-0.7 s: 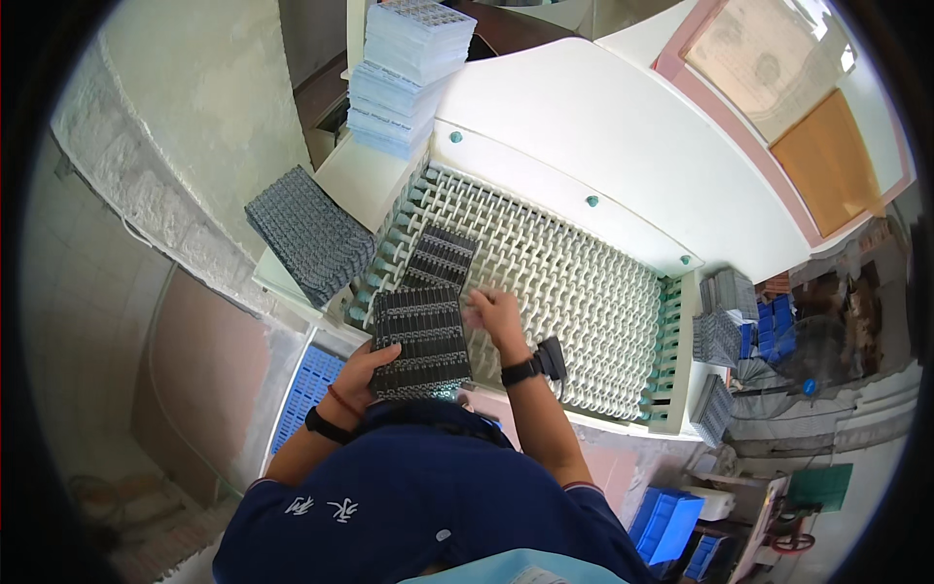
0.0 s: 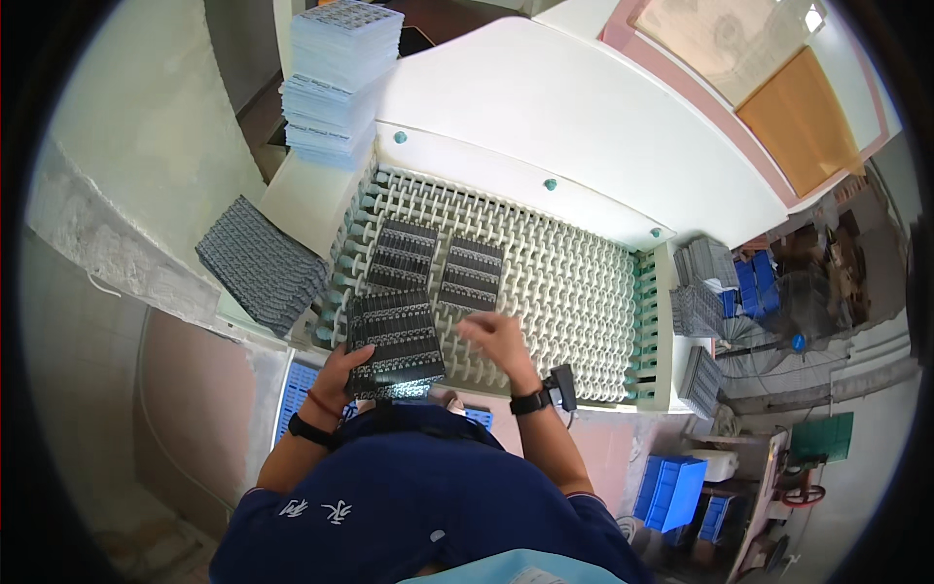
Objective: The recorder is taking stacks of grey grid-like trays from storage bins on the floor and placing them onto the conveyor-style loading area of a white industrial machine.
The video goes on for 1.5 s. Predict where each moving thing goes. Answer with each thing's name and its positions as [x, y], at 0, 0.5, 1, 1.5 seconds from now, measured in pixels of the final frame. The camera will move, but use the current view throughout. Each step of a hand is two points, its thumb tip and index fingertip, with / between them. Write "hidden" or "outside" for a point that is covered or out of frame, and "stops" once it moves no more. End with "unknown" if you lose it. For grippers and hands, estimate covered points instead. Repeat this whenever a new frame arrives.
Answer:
dark grey grid tray: hidden [539, 288] [549, 271] [549, 271]
dark grey grid tray: hidden hidden [547, 311] [599, 299]
left hand: [372, 351]/[383, 340] [385, 348]/[400, 338] [381, 351]/[402, 338] [375, 360]/[387, 341]
right hand: [467, 328]/[470, 329] [565, 306]/[574, 304] [576, 327]/[571, 327] [511, 341]/[516, 332]

